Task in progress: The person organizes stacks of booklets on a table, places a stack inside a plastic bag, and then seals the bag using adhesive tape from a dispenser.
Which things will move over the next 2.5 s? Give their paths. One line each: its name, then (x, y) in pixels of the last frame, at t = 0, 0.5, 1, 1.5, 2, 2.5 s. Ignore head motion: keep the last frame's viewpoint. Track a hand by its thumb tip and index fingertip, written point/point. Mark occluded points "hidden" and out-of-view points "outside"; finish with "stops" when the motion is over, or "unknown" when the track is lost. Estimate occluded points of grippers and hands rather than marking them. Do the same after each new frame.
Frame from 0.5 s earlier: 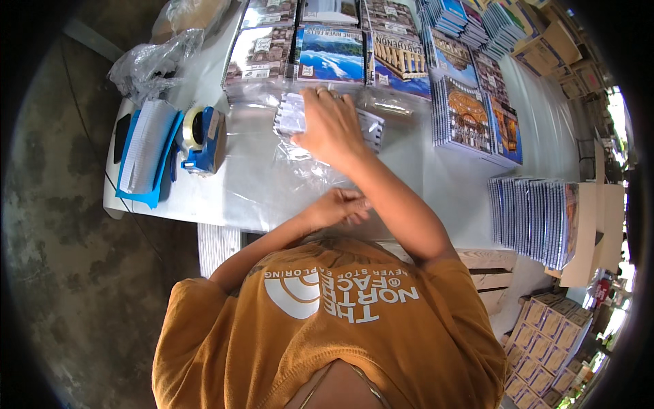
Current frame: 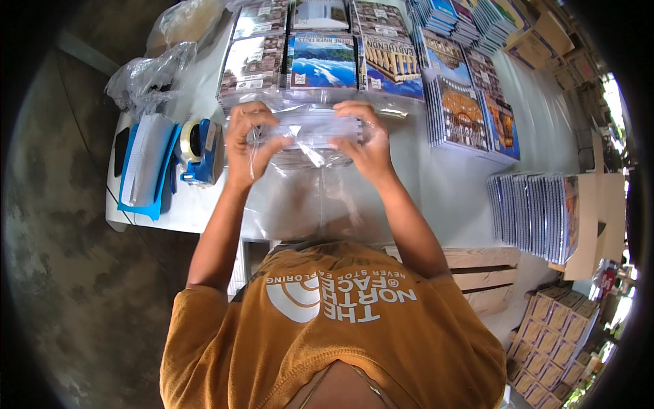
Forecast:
left hand: (291, 137)/(274, 124) (232, 144)/(230, 112) (317, 150)/(311, 126) (286, 64)/(289, 72) (308, 161)/(320, 158) (188, 164)/(192, 171)
right hand: (327, 139)/(343, 108) (297, 196)/(289, 168) (346, 129)/(371, 103) (310, 157)/(306, 133) (325, 150)/(322, 135) (325, 154)/(328, 161)

